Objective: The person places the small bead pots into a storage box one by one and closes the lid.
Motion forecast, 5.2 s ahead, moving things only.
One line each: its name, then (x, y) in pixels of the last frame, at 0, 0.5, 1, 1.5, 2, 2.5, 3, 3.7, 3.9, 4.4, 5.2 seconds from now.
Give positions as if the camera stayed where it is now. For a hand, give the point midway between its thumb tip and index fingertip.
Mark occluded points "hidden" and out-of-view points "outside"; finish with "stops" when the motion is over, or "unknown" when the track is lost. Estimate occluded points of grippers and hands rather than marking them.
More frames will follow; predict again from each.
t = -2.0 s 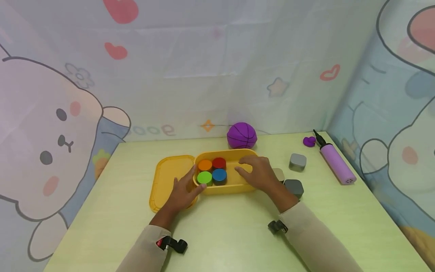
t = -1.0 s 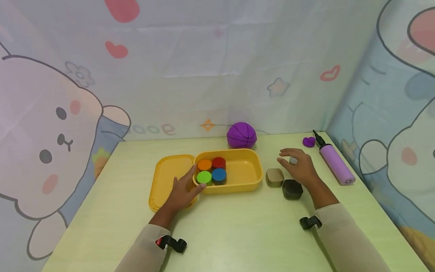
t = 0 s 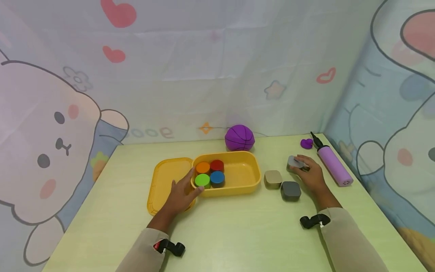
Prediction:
light gray square bead pot: (295, 164) (295, 164) (294, 161) (290, 158) (276, 155) (262, 156) (247, 161) (235, 164) (234, 166) (235, 167) (230, 166)
right hand: (287, 161) (287, 161) (287, 159) (284, 157) (272, 154) (259, 155) (244, 159) (233, 162) stops

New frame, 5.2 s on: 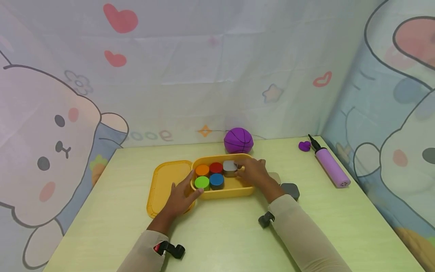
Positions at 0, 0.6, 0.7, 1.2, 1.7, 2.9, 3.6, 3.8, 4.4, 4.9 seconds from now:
dark gray square bead pot: (290, 191) (290, 191) (290, 191) (290, 191) (290, 191) (290, 191) (289, 192) (290, 192) (293, 188) (296, 176)
right hand: (232, 168) (236, 160) (238, 157) (251, 157) (266, 161) (285, 182) (285, 188) (285, 188) (289, 184) (291, 173)

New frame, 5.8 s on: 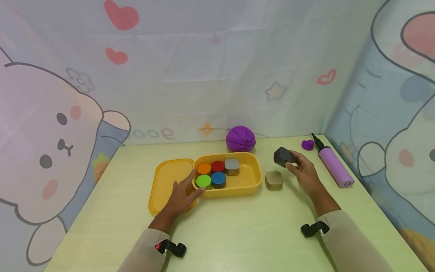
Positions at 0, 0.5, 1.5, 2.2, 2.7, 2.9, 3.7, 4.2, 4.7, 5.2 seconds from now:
dark gray square bead pot: (283, 157) (264, 158) (239, 174) (236, 179) stops
right hand: (281, 156) (263, 158) (240, 171) (236, 175) (236, 177) (236, 177) (235, 176) (235, 172) (250, 169) (263, 172)

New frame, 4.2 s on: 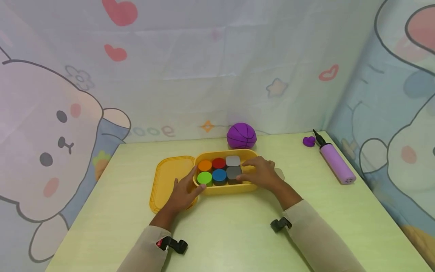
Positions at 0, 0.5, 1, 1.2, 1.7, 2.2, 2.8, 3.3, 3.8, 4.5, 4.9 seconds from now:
beige square bead pot: (279, 174) (279, 174) (279, 174) (279, 174) (276, 178) (276, 178) (275, 173) (279, 164) (274, 154) (254, 158) (252, 164)
right hand: (236, 169) (251, 166) (264, 169) (267, 170) (268, 172) (269, 173) (270, 169) (274, 161) (271, 152) (252, 157) (248, 161)

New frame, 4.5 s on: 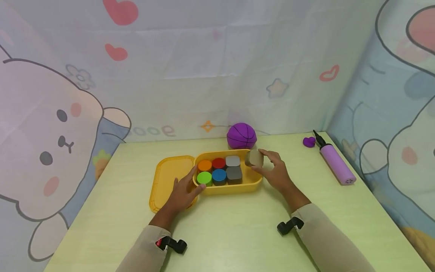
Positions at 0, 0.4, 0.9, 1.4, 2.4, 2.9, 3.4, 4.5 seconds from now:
beige square bead pot: (254, 159) (252, 164) (250, 168) stops
right hand: (252, 157) (248, 161) (245, 163) (245, 164) (243, 164) (244, 163) (246, 153) (203, 191)

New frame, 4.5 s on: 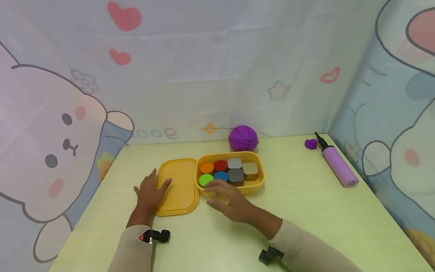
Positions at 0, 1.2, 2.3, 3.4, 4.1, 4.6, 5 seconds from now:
yellow storage box lid: (177, 187) (177, 187) (169, 176) (201, 156) (217, 150) (224, 152) (225, 150)
left hand: (165, 172) (163, 172) (148, 166) (182, 160) (178, 147) (188, 150) (188, 152)
right hand: (205, 193) (196, 208) (190, 207) (226, 162) (246, 153) (255, 148) (255, 146)

